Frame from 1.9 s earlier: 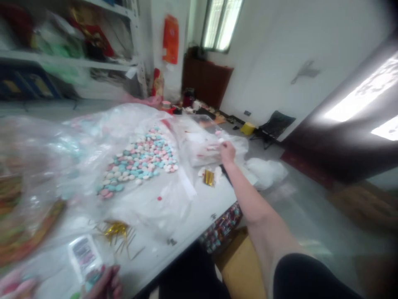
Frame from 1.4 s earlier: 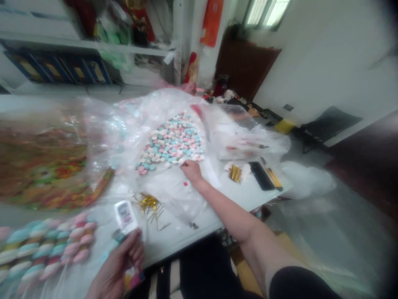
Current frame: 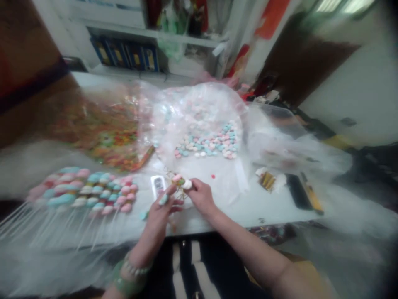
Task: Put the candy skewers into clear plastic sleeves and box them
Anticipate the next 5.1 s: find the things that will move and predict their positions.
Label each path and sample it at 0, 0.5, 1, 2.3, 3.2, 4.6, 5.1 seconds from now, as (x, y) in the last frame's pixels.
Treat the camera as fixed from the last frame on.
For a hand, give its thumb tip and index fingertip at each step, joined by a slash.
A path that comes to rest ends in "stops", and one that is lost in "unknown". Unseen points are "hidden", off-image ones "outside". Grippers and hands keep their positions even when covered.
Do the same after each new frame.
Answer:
marshmallow and gummy candy skewer: (181, 181) (169, 196) (169, 215) (166, 216) stops
clear printed plastic sleeve: (160, 218) (158, 228) (153, 228) (159, 231) (134, 222) (150, 229) (127, 221)
left hand: (178, 196)/(175, 188) (169, 210)/(165, 205) (159, 205)/(163, 205) (161, 207)/(165, 209) (147, 218)/(149, 208) (164, 211)/(158, 216) (139, 214)/(137, 214)
right hand: (184, 188)/(184, 189) (176, 207)/(173, 212) (184, 220)/(183, 229) (171, 223)/(168, 231) (179, 224)/(179, 229) (176, 225)/(173, 232) (178, 223)/(175, 226)

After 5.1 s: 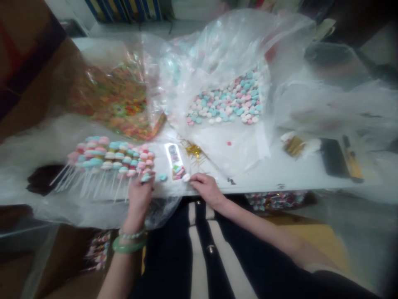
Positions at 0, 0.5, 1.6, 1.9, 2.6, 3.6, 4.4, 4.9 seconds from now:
marshmallow and gummy candy skewer: (178, 176) (174, 179) (177, 179) (174, 180) (177, 178) (177, 169) (172, 163) (173, 152)
clear printed plastic sleeve: (147, 180) (156, 190) (163, 190) (161, 190) (158, 183) (173, 175) (167, 169) (139, 155)
left hand: (156, 175)/(154, 176) (165, 173)/(166, 173) (173, 175)/(170, 173) (167, 172)/(166, 170) (163, 169)/(159, 166) (178, 176)/(180, 169) (153, 157)/(155, 161) (138, 147)/(144, 154)
right hand: (191, 183)/(189, 185) (189, 188)/(187, 192) (191, 187)/(188, 191) (186, 187)/(184, 191) (192, 188)/(189, 189) (186, 181)/(187, 180) (181, 174)/(182, 173) (181, 163)/(180, 161)

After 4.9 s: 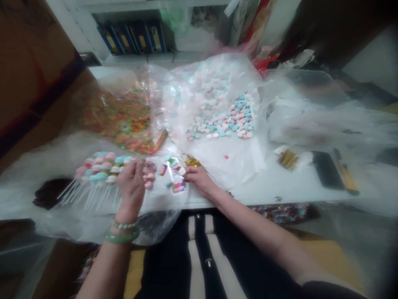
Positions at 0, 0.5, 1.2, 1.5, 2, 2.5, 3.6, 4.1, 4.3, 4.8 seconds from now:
marshmallow and gummy candy skewer: (175, 165) (170, 163) (163, 169) (165, 165) (173, 182) (174, 183) (175, 185) (171, 186) stops
clear printed plastic sleeve: (144, 169) (151, 173) (160, 179) (162, 178) (150, 177) (149, 177) (157, 178) stops
right hand: (182, 176)/(181, 174) (178, 177)/(180, 174) (170, 182)/(173, 180) (176, 178)/(177, 178) (190, 190)/(187, 194) (192, 191)/(188, 194) (190, 195)/(188, 198) (183, 199)/(183, 197) stops

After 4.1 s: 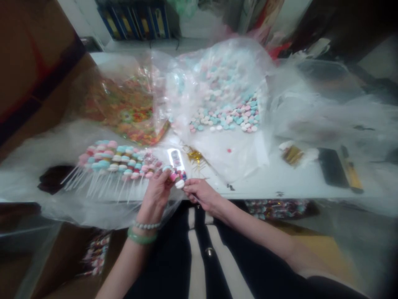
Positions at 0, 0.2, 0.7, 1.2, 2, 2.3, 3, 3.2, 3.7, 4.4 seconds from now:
marshmallow and gummy candy skewer: (172, 177) (171, 176) (172, 176) (172, 177) (175, 177) (175, 174) (177, 170) (178, 171) stops
clear printed plastic sleeve: (159, 169) (158, 169) (160, 167) (159, 166) (164, 167) (164, 167) (171, 164) (172, 165) (169, 170) (174, 169)
left hand: (172, 168)/(171, 170) (171, 166)/(168, 165) (167, 164)/(164, 163) (166, 161)/(163, 162) (174, 166)/(174, 167) (176, 166)/(178, 169) (176, 163)/(180, 165) (174, 163)/(179, 165) (169, 164)/(173, 164) (172, 167)/(181, 168)
right hand: (184, 190)/(184, 188) (182, 191)/(183, 188) (184, 190)/(182, 188) (186, 191)/(181, 194) (187, 191)/(187, 189) (187, 185)/(188, 185) (185, 183)/(186, 186) (188, 183)/(190, 185) (186, 183)/(186, 186) (189, 182)/(186, 185)

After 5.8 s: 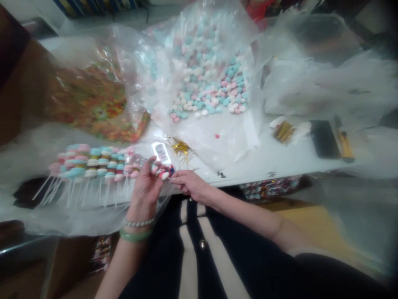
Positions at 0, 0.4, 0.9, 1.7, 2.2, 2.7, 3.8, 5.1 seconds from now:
marshmallow and gummy candy skewer: (159, 169) (156, 169) (150, 180) (145, 191) (142, 195) (151, 190) (154, 189) (149, 182)
clear printed plastic sleeve: (151, 166) (149, 164) (142, 176) (139, 186) (135, 193) (145, 187) (149, 185) (147, 181)
left hand: (148, 158)/(153, 158) (146, 158)/(154, 158) (138, 167)/(142, 169) (132, 179)/(137, 182) (128, 185)/(131, 179) (138, 180)/(146, 182) (144, 176)/(146, 178) (169, 186)/(168, 185)
right hand: (170, 181)/(173, 182) (166, 180)/(168, 181) (175, 196)/(174, 198) (166, 205)/(165, 204) (172, 200)/(169, 204) (172, 204)/(173, 205) (174, 198)/(173, 202) (174, 192)/(171, 195)

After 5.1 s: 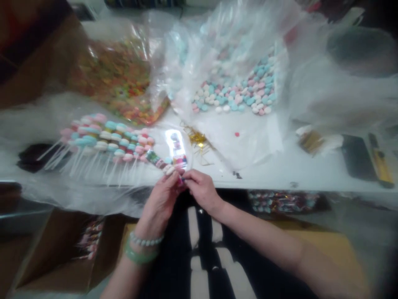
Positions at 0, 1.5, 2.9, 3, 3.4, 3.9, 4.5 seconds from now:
marshmallow and gummy candy skewer: (160, 164) (137, 164) (176, 155) (182, 155) (187, 155) (185, 157) (199, 233)
clear printed plastic sleeve: (159, 162) (137, 163) (176, 153) (182, 153) (188, 154) (186, 156) (201, 236)
gold twist tie: hidden hidden (202, 155) (193, 160) (184, 172) (184, 173) hidden
left hand: (182, 171)/(180, 172) (146, 179)/(147, 184) (179, 170)/(178, 175) (184, 169)/(182, 175) (189, 170)/(184, 179) (186, 171)/(180, 180) (179, 203)/(174, 205)
right hand: (185, 180)/(181, 183) (163, 165)/(163, 165) (205, 162)/(200, 163) (197, 163)/(192, 164) (189, 174)/(184, 177) (185, 176)/(185, 170) (181, 204)/(183, 211)

